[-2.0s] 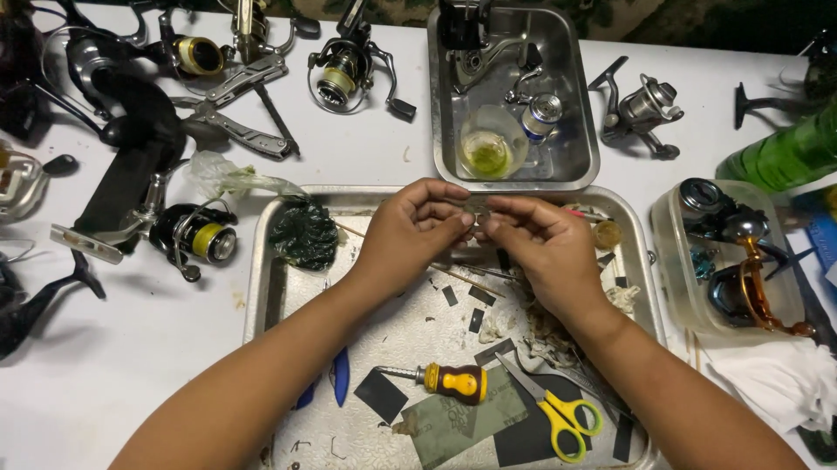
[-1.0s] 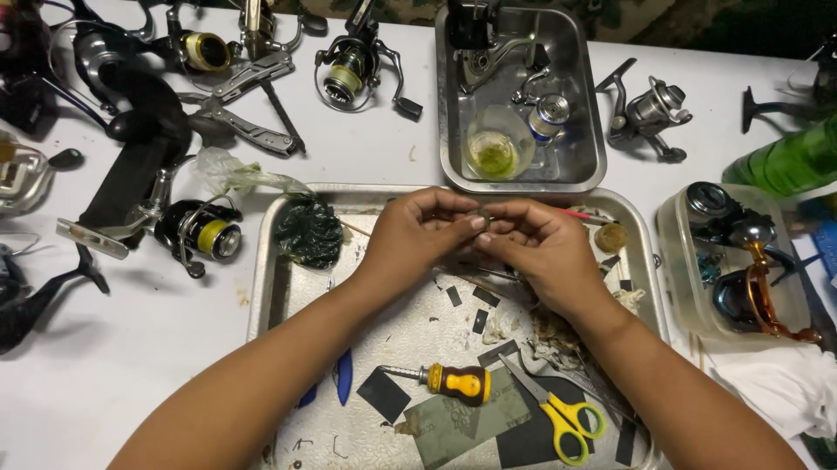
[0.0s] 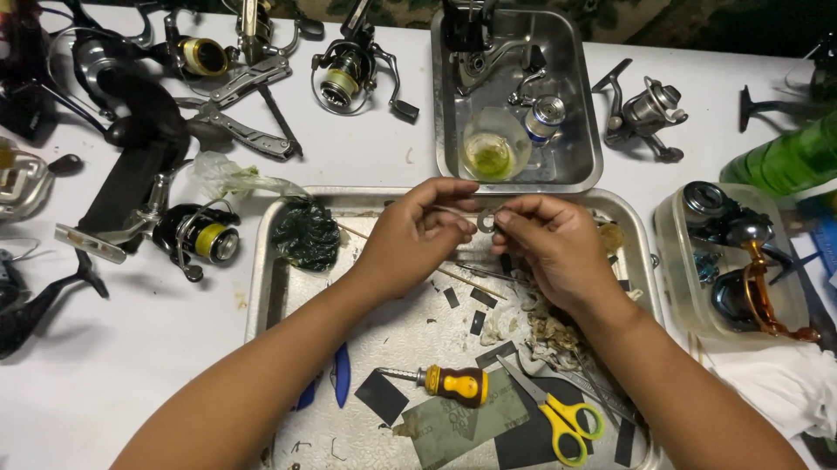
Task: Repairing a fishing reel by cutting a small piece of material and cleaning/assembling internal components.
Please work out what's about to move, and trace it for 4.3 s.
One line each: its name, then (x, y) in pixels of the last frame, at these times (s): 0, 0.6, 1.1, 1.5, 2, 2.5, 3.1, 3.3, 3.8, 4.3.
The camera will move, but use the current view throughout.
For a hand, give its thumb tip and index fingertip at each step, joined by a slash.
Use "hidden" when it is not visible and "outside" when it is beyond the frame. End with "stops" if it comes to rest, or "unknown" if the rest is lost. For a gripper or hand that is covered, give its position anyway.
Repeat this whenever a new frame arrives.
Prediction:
small metal washer: (487, 222) (477, 221) (481, 230) (479, 228) (479, 228) (476, 225) (487, 199) (488, 190) (471, 200) hidden
small folded piece of sandpaper: hidden (495, 211) (487, 222) (485, 222) (486, 221) (481, 218) (493, 194) (494, 185) (477, 192) (488, 194)
left hand: (460, 233)/(473, 185) (466, 228)/(470, 211) (477, 230)/(484, 228) (472, 230)/(474, 242) (471, 229)/(473, 245) (473, 222)/(476, 236) (477, 195)/(479, 216) (477, 191)/(479, 207) (468, 198)/(468, 224) (475, 201)/(474, 230)
right hand: (501, 217)/(500, 208) (496, 218)/(496, 198) (491, 226)/(490, 217) (487, 229)/(483, 223) (489, 226)/(481, 226) (480, 225)/(477, 208) (492, 205)/(489, 191) (494, 194)/(492, 180) (480, 202)/(477, 194) (490, 202)/(482, 193)

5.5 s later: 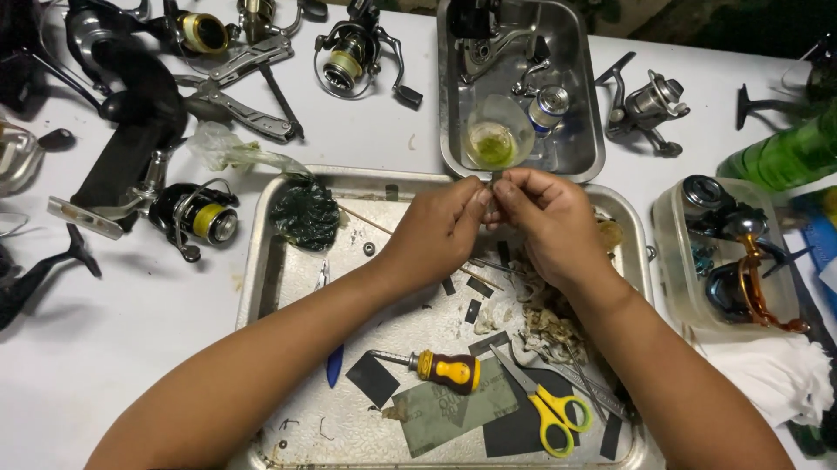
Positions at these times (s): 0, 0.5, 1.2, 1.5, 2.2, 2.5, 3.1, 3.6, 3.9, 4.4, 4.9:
small folded piece of sandpaper: (496, 176) (497, 176) (498, 173) (496, 180) (497, 175) (517, 163) (491, 176) (492, 187) (491, 189) (492, 186) (495, 182)
left hand: (486, 193)/(487, 217) (487, 191)/(488, 216) (488, 189)/(484, 214) (484, 190)/(483, 215) (483, 189)/(482, 214) (465, 170)/(471, 201) (469, 175)/(477, 203) (479, 188)/(479, 215) stops
right hand: (495, 186)/(488, 185) (498, 188)/(490, 181) (499, 181)/(489, 179) (495, 188)/(489, 178) (496, 184)/(489, 174) (518, 172)/(517, 163) (493, 189)/(496, 174) (485, 198)/(485, 179) (491, 198)/(486, 180) (490, 193)/(485, 171) (485, 194)/(484, 190)

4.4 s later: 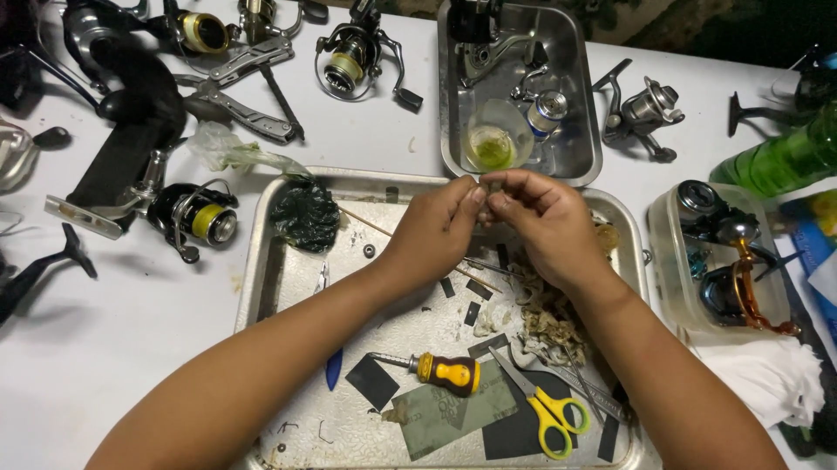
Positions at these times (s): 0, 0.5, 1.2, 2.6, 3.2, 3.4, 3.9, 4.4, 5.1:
small folded piece of sandpaper: (493, 188) (496, 185) (500, 177) (499, 178) (494, 189) (496, 179) (520, 163) (486, 185) (502, 174)
left hand: (483, 191)/(481, 216) (482, 196)/(483, 218) (485, 198)/(485, 223) (488, 195)/(483, 218) (482, 193)/(483, 216) (484, 194)/(483, 215) (465, 182)/(473, 210) (471, 188)/(478, 212) (462, 187)/(467, 180)
right hand: (491, 195)/(486, 173) (486, 196)/(485, 192) (498, 185)/(487, 199) (487, 185)/(485, 201) (486, 198)/(487, 197) (490, 190)/(490, 197) (517, 171)/(514, 170) (487, 195)/(489, 190) (503, 183)/(502, 174)

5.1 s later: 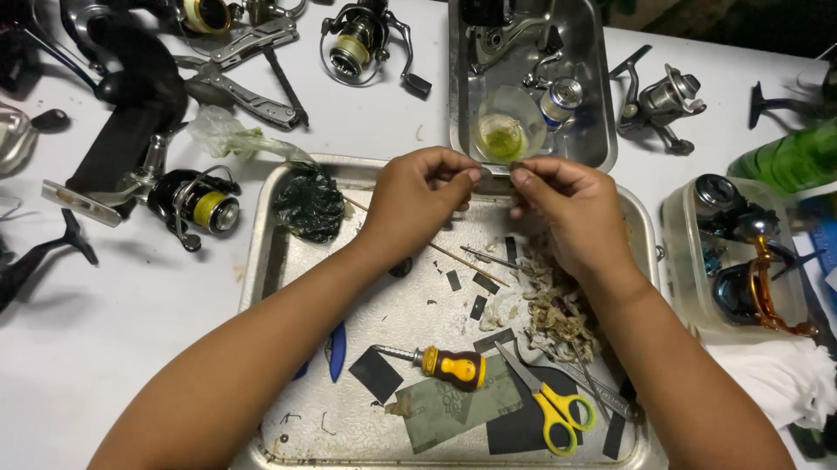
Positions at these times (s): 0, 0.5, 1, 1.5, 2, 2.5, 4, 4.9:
small metal washer: (483, 172) (492, 184) stops
small folded piece of sandpaper: (514, 166) (499, 178) (505, 173) (507, 170) (503, 174) stops
left hand: (473, 178)/(477, 171) (489, 185)/(491, 180) (489, 192)/(494, 185) (487, 190)/(495, 186) (485, 188)/(493, 183) (486, 188)/(495, 183) (487, 186)/(490, 205) (491, 185)/(496, 201)
right hand: (515, 174)/(514, 165) (493, 190)/(496, 178) (497, 185)/(497, 186) (503, 180)/(494, 194) (497, 182)/(495, 192) (497, 188)/(498, 197) (499, 184)/(499, 177) (502, 187)/(494, 178)

